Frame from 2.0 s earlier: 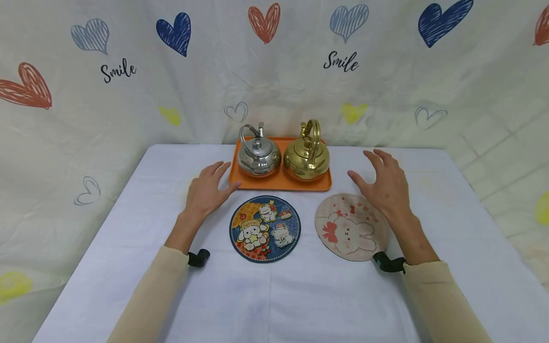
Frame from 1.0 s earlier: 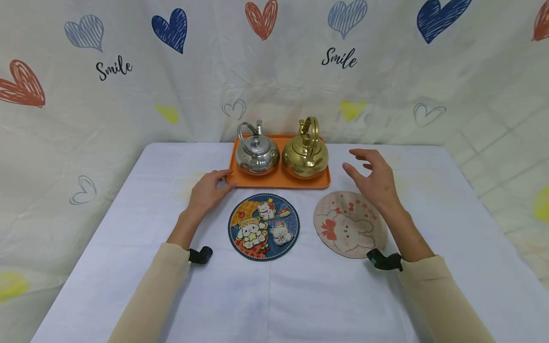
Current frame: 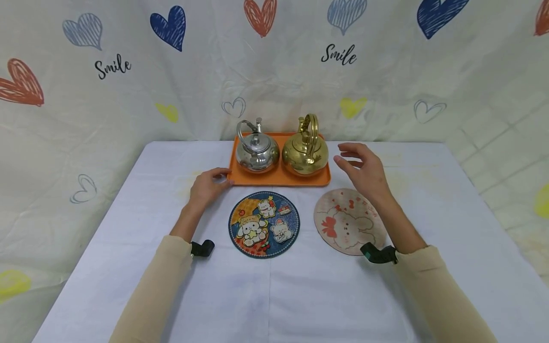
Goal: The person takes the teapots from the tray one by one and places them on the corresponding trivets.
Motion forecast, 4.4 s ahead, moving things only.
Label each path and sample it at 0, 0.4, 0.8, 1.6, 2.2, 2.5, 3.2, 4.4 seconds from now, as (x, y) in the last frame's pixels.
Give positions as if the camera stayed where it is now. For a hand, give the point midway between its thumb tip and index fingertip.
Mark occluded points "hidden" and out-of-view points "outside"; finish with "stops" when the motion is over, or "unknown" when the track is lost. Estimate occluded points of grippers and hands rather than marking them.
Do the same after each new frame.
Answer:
right hand: (345, 151) (341, 151) (337, 151) (328, 148) (324, 146) (324, 145) (322, 141) (317, 146)

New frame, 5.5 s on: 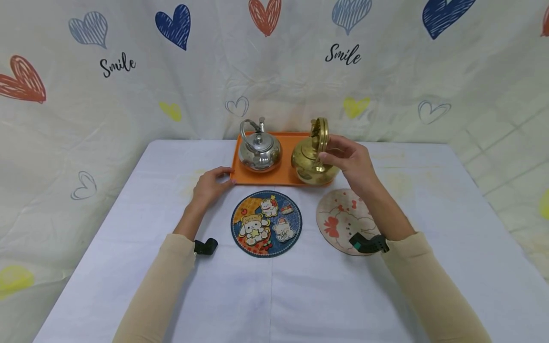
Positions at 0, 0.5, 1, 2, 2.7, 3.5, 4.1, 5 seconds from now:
gold teapot: (315, 160) (319, 162) (325, 165) (337, 171) (345, 177) (352, 186) (354, 194) (357, 202)
right hand: (327, 146) (333, 148) (340, 153) (355, 160) (364, 167) (373, 178) (377, 186) (380, 196)

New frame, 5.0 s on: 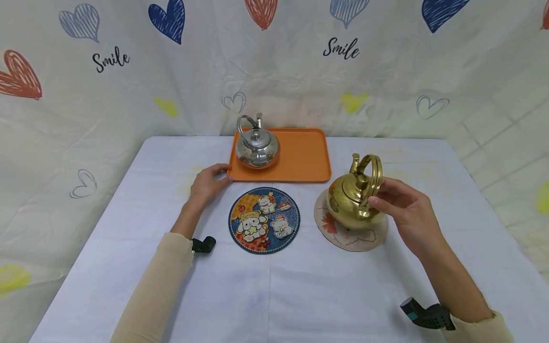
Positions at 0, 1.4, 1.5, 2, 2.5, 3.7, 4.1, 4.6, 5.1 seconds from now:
right hand: (378, 192) (382, 204) (382, 205) (386, 202) (400, 176) (372, 154) (357, 152) (342, 149) (324, 149)

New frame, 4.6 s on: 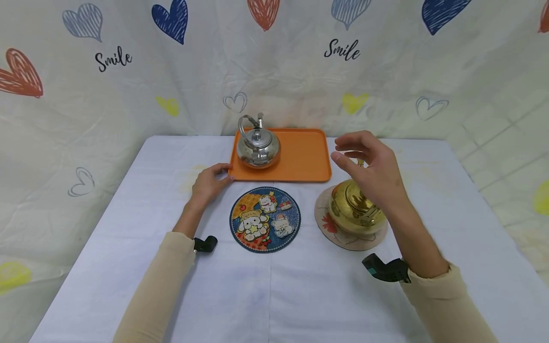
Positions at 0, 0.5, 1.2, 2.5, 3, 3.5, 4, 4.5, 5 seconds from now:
right hand: (343, 148) (325, 149) (308, 151) (287, 145) (281, 146) (273, 148) (264, 143) (260, 142) (258, 143)

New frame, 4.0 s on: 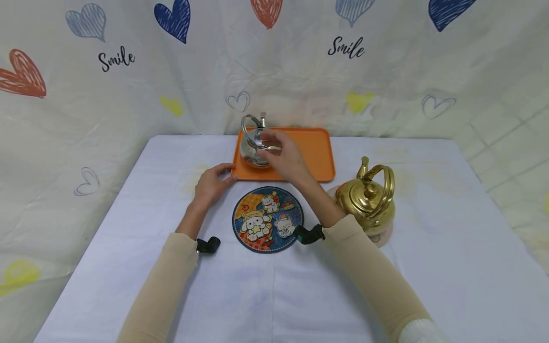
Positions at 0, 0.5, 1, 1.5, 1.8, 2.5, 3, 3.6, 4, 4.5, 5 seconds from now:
right hand: (267, 143) (263, 142) (260, 143) (258, 141) (256, 141) (259, 141) (261, 141) (263, 140) (263, 140) (264, 139) (267, 142)

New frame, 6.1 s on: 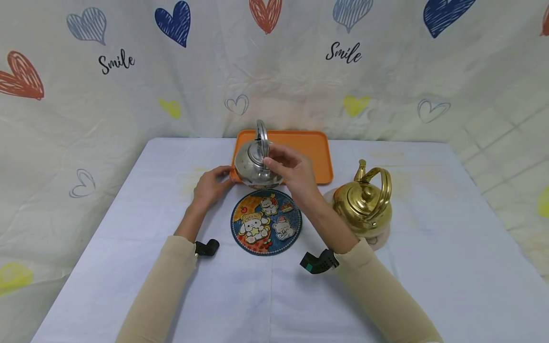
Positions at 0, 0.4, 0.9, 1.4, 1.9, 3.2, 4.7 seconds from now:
silver teapot: (259, 163) (260, 168) (260, 173) (261, 179) (263, 185) (262, 202) (262, 215)
right hand: (272, 154) (273, 160) (275, 165) (276, 171) (276, 176) (275, 194) (267, 215)

